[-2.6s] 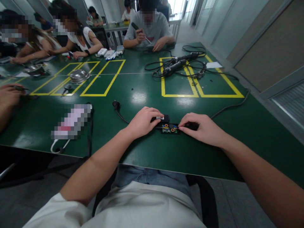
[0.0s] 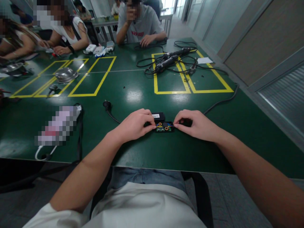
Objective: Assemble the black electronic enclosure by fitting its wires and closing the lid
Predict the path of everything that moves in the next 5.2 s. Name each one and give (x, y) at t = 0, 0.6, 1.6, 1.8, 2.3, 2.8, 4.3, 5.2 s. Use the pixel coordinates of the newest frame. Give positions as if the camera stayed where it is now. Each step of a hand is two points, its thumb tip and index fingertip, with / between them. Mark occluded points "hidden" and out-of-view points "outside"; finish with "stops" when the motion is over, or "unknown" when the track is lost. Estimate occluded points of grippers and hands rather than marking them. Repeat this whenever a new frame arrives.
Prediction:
black enclosure lid with white label: (156, 117) (156, 117) (155, 113) (162, 117) (164, 125) (158, 117) (165, 119) (158, 117)
left hand: (154, 126)/(153, 129) (149, 128)/(153, 129) (153, 118)/(157, 113) (159, 123)/(164, 116) (161, 130)/(167, 125) (154, 125)/(153, 126) (159, 126)/(165, 119) (151, 121)/(154, 118)

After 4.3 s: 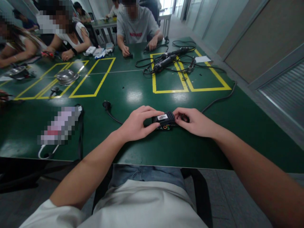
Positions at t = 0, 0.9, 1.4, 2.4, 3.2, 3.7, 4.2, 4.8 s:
black enclosure lid with white label: (163, 118) (157, 116) (158, 117) (159, 116) (165, 125) (165, 125) (158, 117) (158, 117)
left hand: (158, 124)/(163, 117) (151, 120)/(153, 117) (152, 127)/(150, 128) (152, 118)/(158, 115) (160, 131)/(166, 124) (160, 128)/(166, 122) (156, 126)/(154, 125) (153, 125)/(153, 129)

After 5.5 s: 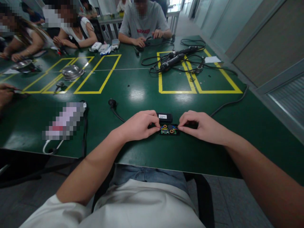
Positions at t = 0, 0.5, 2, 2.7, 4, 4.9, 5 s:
left hand: (157, 129)/(158, 131) (158, 119)/(163, 112) (159, 128)/(156, 130) (158, 120)/(162, 117) (156, 118)/(155, 118) (158, 127)/(156, 130) (159, 126)/(158, 128)

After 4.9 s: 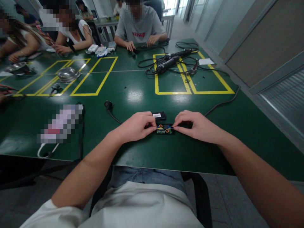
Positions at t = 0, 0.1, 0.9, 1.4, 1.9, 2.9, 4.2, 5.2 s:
black enclosure lid with white label: (157, 116) (157, 116) (165, 127) (163, 118) (158, 115) (159, 115) (163, 124) (157, 115)
left hand: (155, 128)/(153, 131) (156, 127)/(155, 129) (161, 133)/(168, 128) (158, 118)/(160, 111) (154, 126)/(153, 126) (153, 117)/(158, 115) (157, 129)/(164, 124) (152, 126)/(150, 127)
right hand: (173, 128)/(174, 131) (173, 128)/(173, 130) (177, 127)/(173, 124) (174, 127)/(175, 126) (171, 127)/(172, 128) (173, 126)/(174, 128) (175, 128)/(172, 122) (171, 127)/(171, 128)

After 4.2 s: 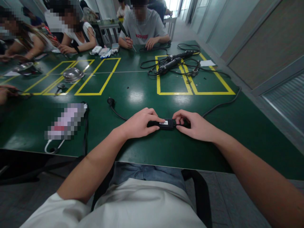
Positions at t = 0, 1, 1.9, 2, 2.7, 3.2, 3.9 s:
black enclosure lid with white label: (164, 124) (159, 115) (158, 114) (155, 112) (164, 120) (159, 116) (159, 116)
left hand: (158, 128)/(165, 124) (153, 125)/(152, 126) (152, 117)/(158, 114) (151, 116)/(155, 112) (159, 123)/(163, 117) (154, 126)/(153, 125) (154, 124)/(154, 126)
right hand: (176, 128)/(173, 122) (172, 127)/(173, 127) (175, 126)/(175, 127) (175, 125)/(174, 125) (177, 127)/(175, 123) (172, 127)/(172, 127) (173, 127)/(173, 128)

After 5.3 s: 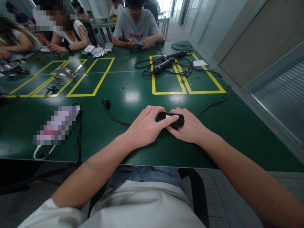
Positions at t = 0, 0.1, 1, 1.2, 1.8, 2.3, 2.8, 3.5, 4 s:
black enclosure lid with white label: (171, 119) (166, 112) (160, 121) (160, 125) (156, 114) (154, 116) (154, 116) (154, 115) (160, 125)
left hand: (161, 122)/(175, 116) (155, 117)/(169, 108) (156, 127)/(165, 121) (156, 129)/(164, 124) (152, 118)/(151, 117) (152, 128)/(150, 129) (149, 126)/(149, 129) (149, 118)/(156, 116) (156, 128)/(164, 124)
right hand: (164, 124)/(166, 123) (164, 124)/(166, 123) (171, 130)/(170, 124) (167, 134)/(166, 121) (167, 127)/(168, 120) (167, 127)/(169, 128) (170, 127)/(172, 129) (171, 126)/(171, 126) (173, 127)/(173, 126)

